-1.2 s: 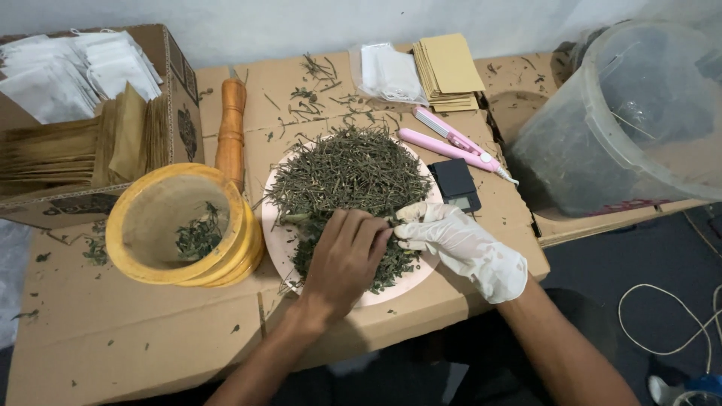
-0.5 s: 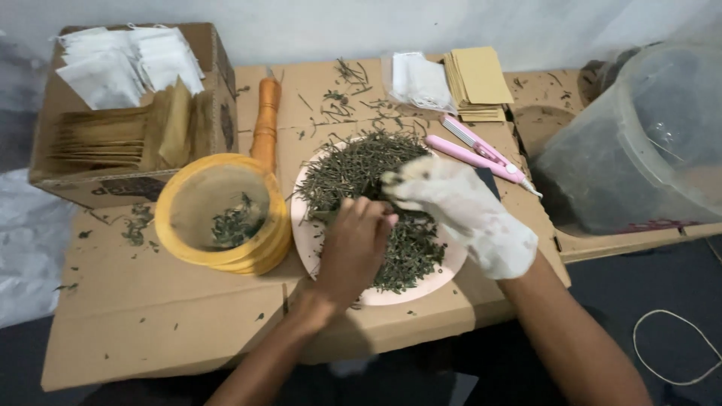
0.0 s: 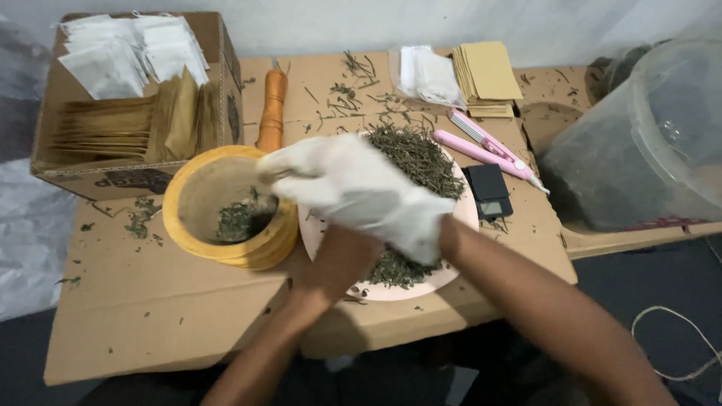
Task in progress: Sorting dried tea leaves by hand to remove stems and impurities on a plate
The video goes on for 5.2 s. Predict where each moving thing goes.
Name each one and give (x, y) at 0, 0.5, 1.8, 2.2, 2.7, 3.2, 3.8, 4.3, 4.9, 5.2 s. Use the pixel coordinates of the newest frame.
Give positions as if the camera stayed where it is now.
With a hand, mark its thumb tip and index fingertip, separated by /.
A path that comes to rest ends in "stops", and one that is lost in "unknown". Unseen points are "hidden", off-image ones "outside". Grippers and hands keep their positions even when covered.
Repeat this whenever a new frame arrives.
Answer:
pinch of dried tea leaves: hidden hidden (423, 225) (421, 226) (419, 222) (420, 217) (427, 223) (429, 212) stops
left hand: (382, 220)/(378, 226) (404, 238)/(401, 233) (423, 231)/(416, 227) (420, 227)/(415, 225) (411, 223)/(406, 225) (410, 227)/(401, 231) (416, 228)/(422, 223) (407, 219)/(413, 216) (370, 166)/(374, 161) (379, 174)/(380, 166)
right hand: (276, 188)/(258, 176) (425, 242)/(420, 229) (419, 224)/(423, 214) (420, 225)/(422, 218) (426, 222)/(427, 220) (432, 217)/(432, 215) (425, 221)/(429, 220) (436, 215)/(438, 210) stops

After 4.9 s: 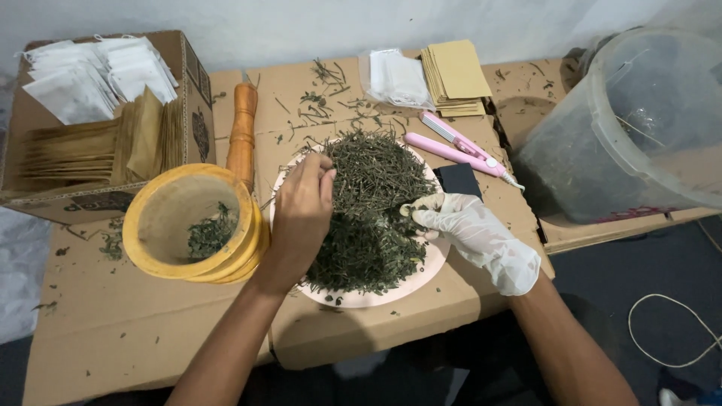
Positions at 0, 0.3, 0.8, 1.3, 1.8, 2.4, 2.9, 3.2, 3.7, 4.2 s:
pinch of dried tea leaves: (404, 212) (405, 211) (241, 181) hidden hidden hidden hidden hidden hidden hidden
pinch of dried tea leaves: hidden hidden hidden hidden hidden hidden hidden (376, 230) (385, 227) (415, 212)
left hand: (334, 173)/(338, 167) (344, 180)/(345, 172) (368, 220)/(371, 212) (365, 221)/(364, 220) (370, 247)/(367, 243) (368, 240)/(366, 241) (359, 239)/(364, 230) (354, 236)/(362, 229) (372, 238)/(371, 232) (364, 232)/(356, 237)
right hand: (413, 213)/(416, 209) (412, 213)/(414, 208) (236, 179)/(234, 162) (337, 199)/(332, 199) (391, 250)/(395, 243) (391, 259)/(392, 254) (394, 234)/(389, 226) (384, 240)/(383, 233) (394, 235)/(393, 231) (428, 213)/(427, 210)

